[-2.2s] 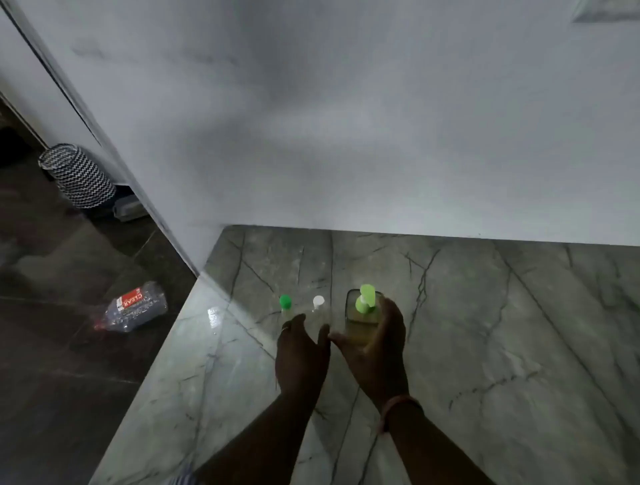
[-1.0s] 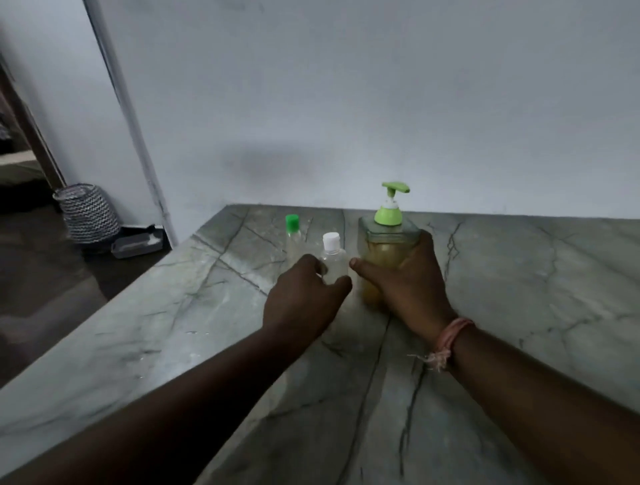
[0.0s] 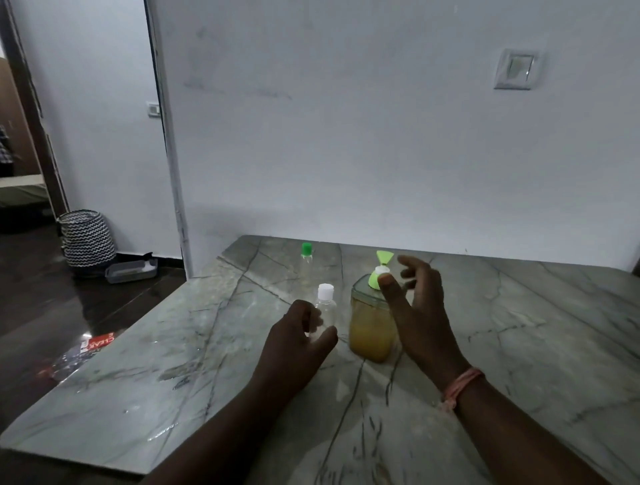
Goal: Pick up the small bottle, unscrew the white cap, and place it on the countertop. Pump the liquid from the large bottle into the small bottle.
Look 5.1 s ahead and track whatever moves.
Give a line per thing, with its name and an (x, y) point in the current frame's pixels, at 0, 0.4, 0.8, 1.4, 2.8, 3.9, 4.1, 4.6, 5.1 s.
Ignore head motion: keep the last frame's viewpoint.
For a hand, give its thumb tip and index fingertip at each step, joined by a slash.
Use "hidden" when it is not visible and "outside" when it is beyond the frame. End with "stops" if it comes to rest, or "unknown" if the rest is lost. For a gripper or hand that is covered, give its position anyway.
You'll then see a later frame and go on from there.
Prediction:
small clear plastic bottle: (323, 318) (312, 308) (313, 319) (310, 315) (243, 300) (330, 291) (342, 270) (346, 278) (348, 278)
white screw cap: (326, 292) (322, 285) (320, 292) (320, 291) (295, 314) hidden hidden hidden hidden
large bottle with green pump: (374, 320) (374, 320) (374, 320) (374, 320) (374, 320) (373, 310) (377, 304) (379, 308) (383, 312)
left hand: (336, 329)/(322, 320) (325, 320)/(322, 307) (336, 322)/(323, 330) (332, 319)/(322, 320) (265, 295)/(255, 301) (354, 292)/(342, 295) (350, 268)/(354, 273) (358, 283)/(362, 276) (362, 279)/(358, 267)
right hand: (386, 276)/(397, 261) (311, 280)/(321, 275) (317, 290)/(314, 295) (316, 293)/(311, 288) (298, 318)/(295, 311) (373, 220)/(369, 262) (373, 220)/(378, 259) (351, 230)/(353, 265) (357, 236)/(363, 262)

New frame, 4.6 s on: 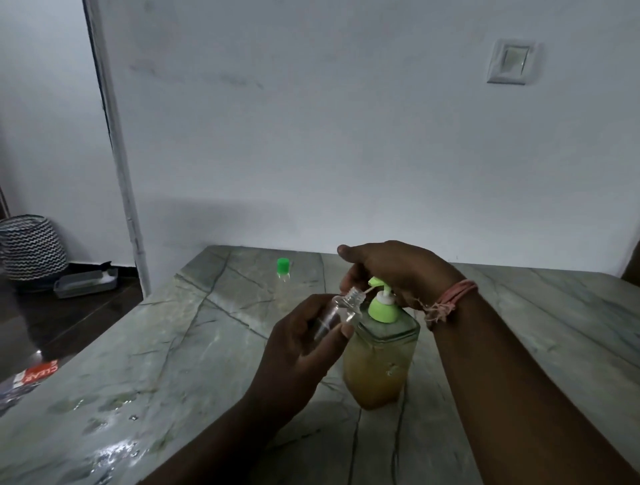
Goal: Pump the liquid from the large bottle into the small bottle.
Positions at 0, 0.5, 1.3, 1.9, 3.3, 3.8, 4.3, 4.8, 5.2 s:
left hand: (352, 323)/(356, 311) (357, 319)/(352, 300) (347, 318)/(343, 309) (338, 315)/(350, 312) (315, 309)/(350, 294) (317, 308)/(352, 294) (317, 308)/(356, 303) stops
right hand: (338, 247)/(342, 291) (346, 253)/(353, 285) (365, 274)/(359, 287) (351, 260)/(351, 291) (349, 242)/(353, 268) (362, 237)/(359, 283) (358, 229)/(354, 289) (355, 237)/(360, 270) (355, 244)/(361, 274)

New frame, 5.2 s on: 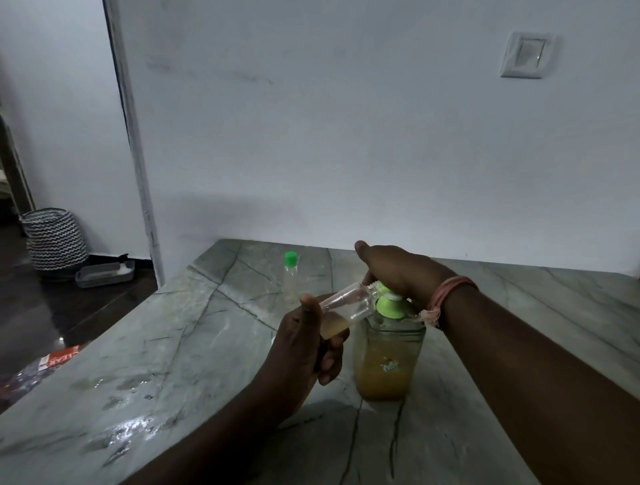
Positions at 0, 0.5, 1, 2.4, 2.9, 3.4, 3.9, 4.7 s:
left hand: (317, 297)/(359, 294) (316, 298)/(360, 291) (316, 299)/(360, 293) (313, 297)/(359, 293) (324, 298)/(357, 307) (321, 294)/(355, 301) (325, 292)/(358, 304) (321, 292)/(352, 306)
right hand: (358, 239)/(364, 269) (376, 235)/(367, 247) (359, 221)/(378, 261) (354, 234)/(381, 270) (364, 239)/(377, 260) (376, 237)/(379, 241) (378, 250)/(362, 265) (377, 250)/(381, 261)

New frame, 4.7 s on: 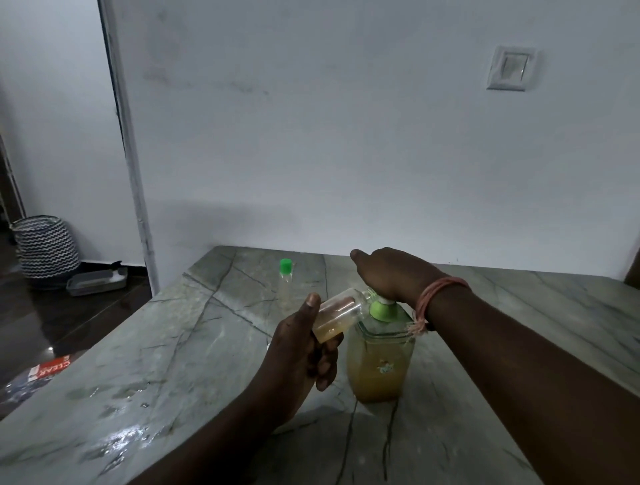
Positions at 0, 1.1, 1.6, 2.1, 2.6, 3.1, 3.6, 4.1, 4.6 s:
right hand: (369, 256)/(373, 268) (360, 255)/(361, 276) (370, 259)/(362, 258) (365, 255)/(370, 278) (360, 238)/(375, 274) (354, 235)/(373, 269) (352, 241)/(374, 265) (353, 239)/(379, 259) (352, 244)/(377, 261)

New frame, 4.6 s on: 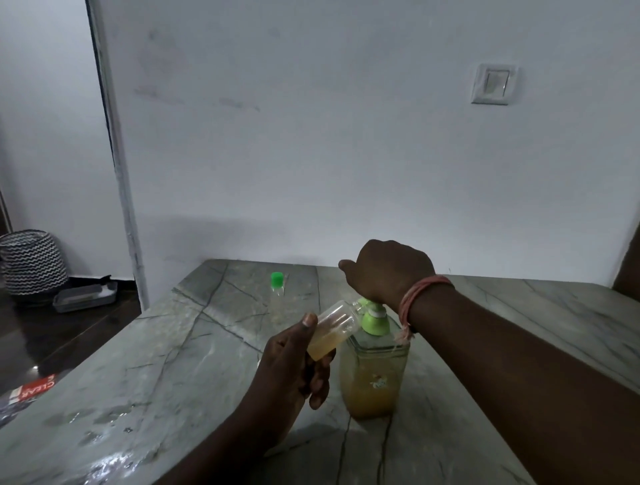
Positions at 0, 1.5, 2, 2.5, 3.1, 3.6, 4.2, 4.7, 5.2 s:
left hand: (314, 318)/(343, 333) (325, 324)/(347, 331) (325, 324)/(345, 332) (326, 324)/(347, 325) (322, 325)/(344, 332) (321, 319)/(344, 333) (322, 325)/(344, 338) stops

